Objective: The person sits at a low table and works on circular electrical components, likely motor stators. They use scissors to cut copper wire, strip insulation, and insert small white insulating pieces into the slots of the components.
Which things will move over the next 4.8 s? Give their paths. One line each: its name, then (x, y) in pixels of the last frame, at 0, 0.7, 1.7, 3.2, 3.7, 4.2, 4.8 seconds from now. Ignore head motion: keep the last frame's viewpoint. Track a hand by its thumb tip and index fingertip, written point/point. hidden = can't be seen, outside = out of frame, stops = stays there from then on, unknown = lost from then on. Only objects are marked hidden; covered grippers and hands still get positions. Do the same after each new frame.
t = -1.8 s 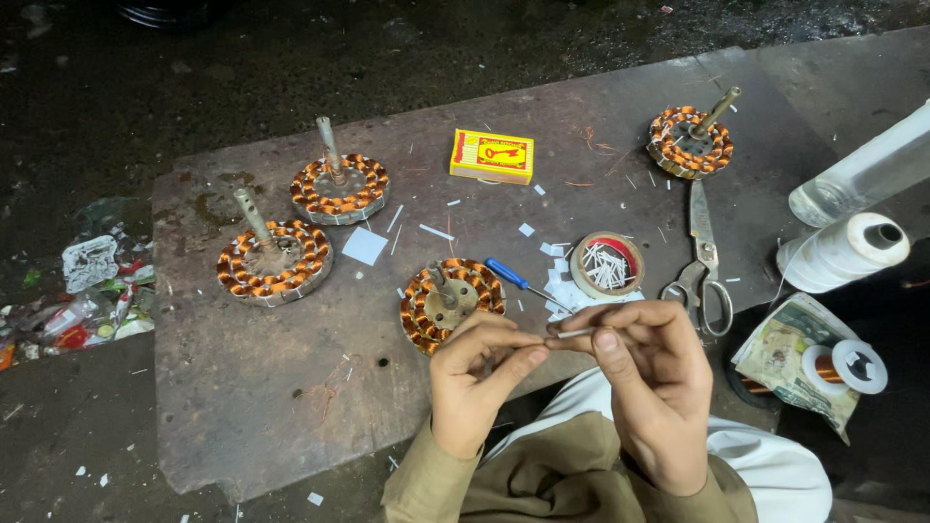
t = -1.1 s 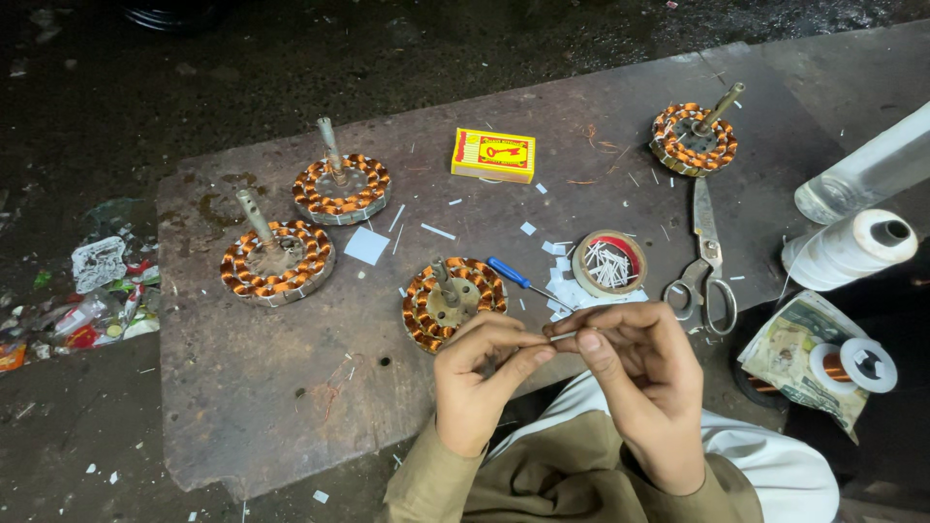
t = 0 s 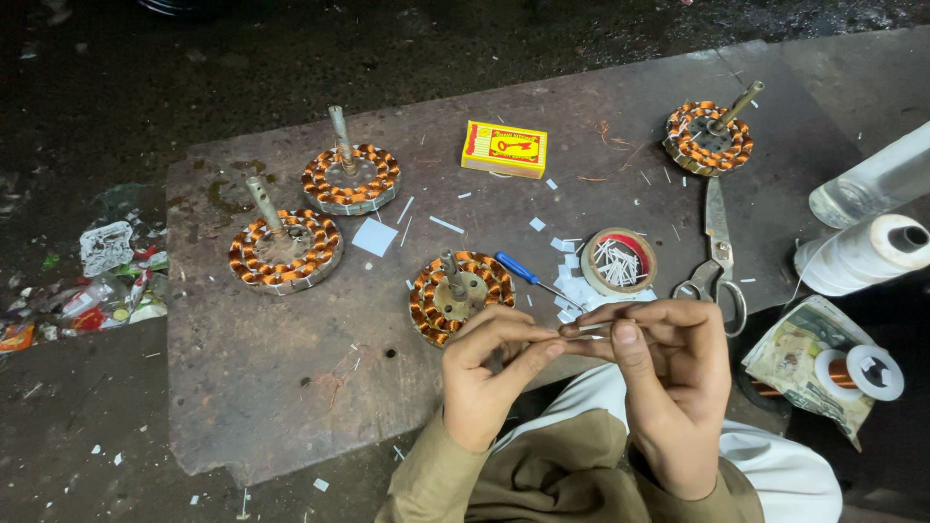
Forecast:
thin white insulating sleeve: (593, 327) (603, 308) (553, 306) hidden hidden hidden hidden
thin white insulating sleeve: hidden hidden hidden hidden hidden (614, 187) (585, 192)
left hand: (558, 351)/(547, 333) (570, 331)/(560, 316) (545, 316)/(543, 294) unknown
right hand: (625, 328)/(637, 316) (633, 309)/(645, 297) (569, 310)/(578, 298) (595, 225)/(618, 224) (603, 195)/(619, 202) (629, 172)/(631, 179) (588, 204)/(589, 193)

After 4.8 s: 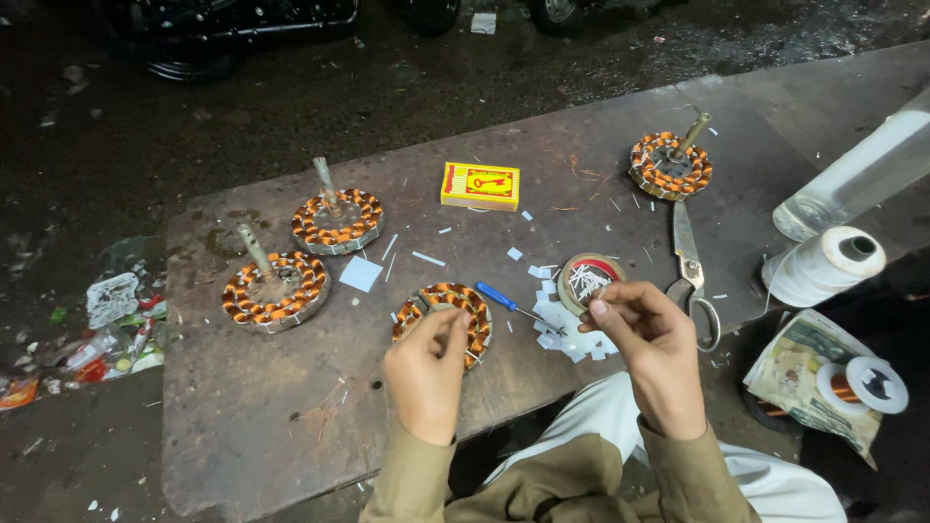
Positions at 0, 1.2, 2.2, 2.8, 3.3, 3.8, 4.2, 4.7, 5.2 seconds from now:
thin white insulating sleeve: (593, 295) (537, 318) (533, 313) (515, 308) (511, 308) (540, 291) (540, 293) (532, 295) (532, 295)
left hand: (464, 317)/(458, 309) (506, 338)/(503, 315) (495, 334)/(496, 317) (493, 343)/(474, 275) (476, 321)/(479, 286) (488, 323)/(492, 309) stops
right hand: (597, 307)/(597, 295) (534, 335)/(533, 320) (528, 328)/(528, 314) (507, 321)/(511, 306) (501, 316)/(506, 307) (533, 308)/(524, 301) stops

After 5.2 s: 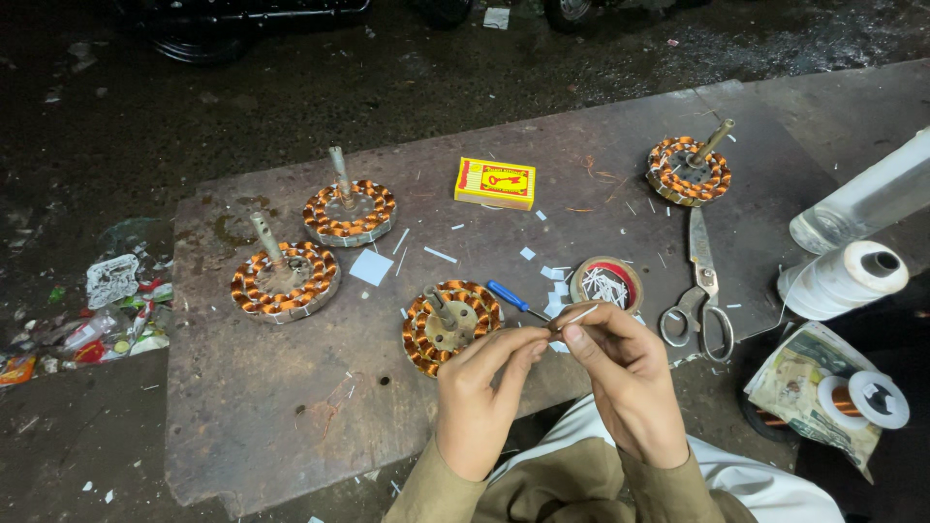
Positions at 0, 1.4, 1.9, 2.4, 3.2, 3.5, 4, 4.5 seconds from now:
thin white insulating sleeve: (578, 317) (537, 320) (530, 324) hidden hidden hidden hidden hidden
thin white insulating sleeve: hidden hidden hidden hidden hidden hidden (592, 306) (558, 336)
left hand: (533, 346)/(541, 331) (512, 343)/(516, 316) (512, 337)/(513, 323) (507, 335)/(510, 324) (451, 366)/(444, 350) (471, 340)/(461, 325) (491, 340)/(487, 329) (522, 360)/(518, 347)
right hand: (574, 335)/(565, 326) (529, 339)/(530, 331) (549, 327)/(552, 320) (540, 324)/(545, 326) (608, 303)/(615, 296) (614, 288)/(627, 287) (586, 322)/(594, 309) (560, 348)/(563, 330)

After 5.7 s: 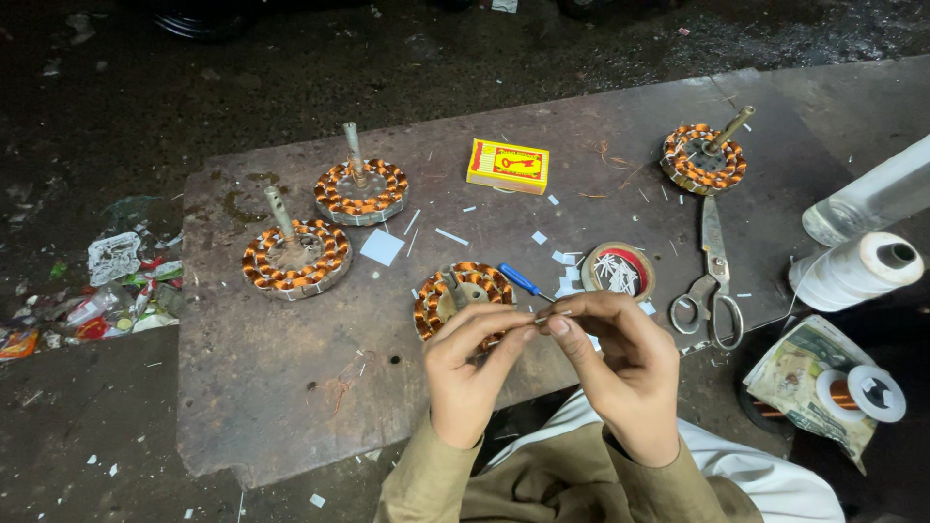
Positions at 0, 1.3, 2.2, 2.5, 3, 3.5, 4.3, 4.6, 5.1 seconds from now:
thin white insulating sleeve: (548, 318) (521, 317) hidden hidden hidden hidden hidden hidden hidden
left hand: (528, 333)/(524, 315) (503, 331)/(471, 277) (474, 332)/(479, 320) (485, 307)/(482, 297) (494, 294)/(490, 281) (508, 291)/(503, 278) (514, 292)/(509, 278) (515, 293)/(511, 278) (511, 291)/(505, 272)
right hand: (558, 327)/(561, 312) (519, 330)/(529, 313) (619, 293)/(607, 289) (609, 280)/(628, 276) (625, 269)/(636, 269) (539, 280)/(543, 262) (535, 279)/(534, 264) (543, 272)/(539, 258) (530, 281)/(529, 267)

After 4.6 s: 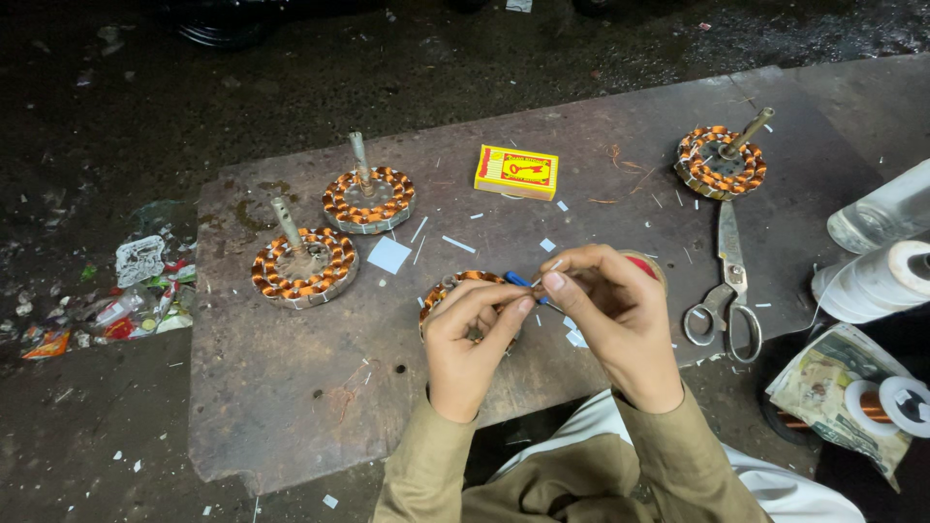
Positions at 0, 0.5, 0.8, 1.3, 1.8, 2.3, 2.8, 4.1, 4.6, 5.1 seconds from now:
thin white insulating sleeve: (548, 273) (533, 282) (525, 284) (514, 287) (510, 289) (498, 286) hidden hidden hidden hidden
left hand: (525, 306)/(521, 291) (521, 304)/(515, 284) (514, 308)/(504, 276) (502, 309)/(498, 282) (504, 304)/(505, 289) (500, 302)/(497, 286) (359, 381)/(353, 367) (567, 437)/(564, 419) (558, 420)/(553, 403) (533, 424)/(536, 400)
right hand: (553, 285)/(550, 271) (540, 294)/(539, 280) (529, 295)/(530, 284) (520, 298)/(523, 282) (518, 286)/(524, 272) (503, 284)/(514, 278) (644, 347)/(642, 337) (573, 415)/(571, 352) (571, 416)/(560, 382) (562, 426)/(553, 399)

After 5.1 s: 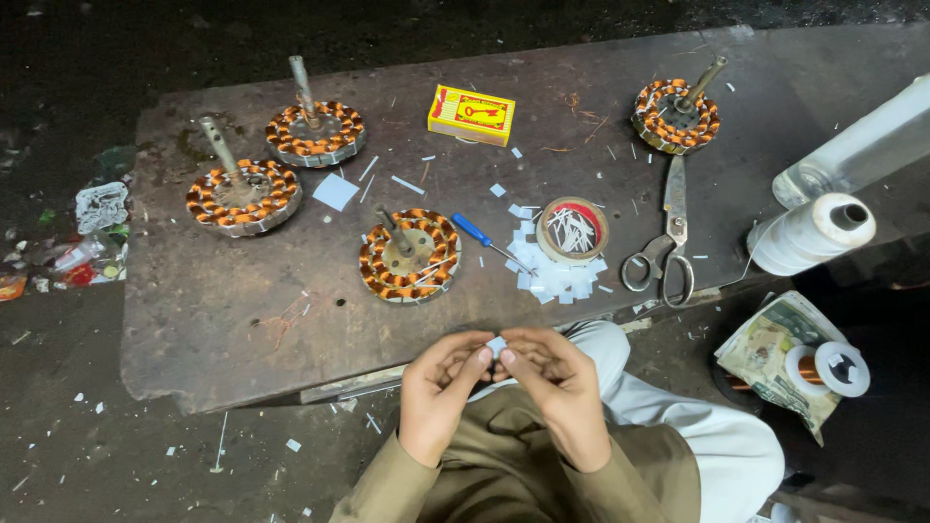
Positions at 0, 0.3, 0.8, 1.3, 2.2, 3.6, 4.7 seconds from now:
small white insulating paper square: (496, 346) (482, 364) (452, 351) (416, 332) (441, 323) (436, 284) (448, 286)
left hand: (483, 357)/(488, 336) (471, 364)/(477, 347) (441, 356)/(446, 339) (403, 335)/(405, 322) (412, 336)/(422, 311) (413, 293)/(415, 278) (438, 313)/(437, 300)
right hand: (510, 359)/(504, 334) (495, 385)/(494, 361) (471, 371)/(465, 345) (428, 342)/(432, 328) (454, 331)/(445, 334) (443, 305)/(446, 290) (451, 300)/(455, 283)

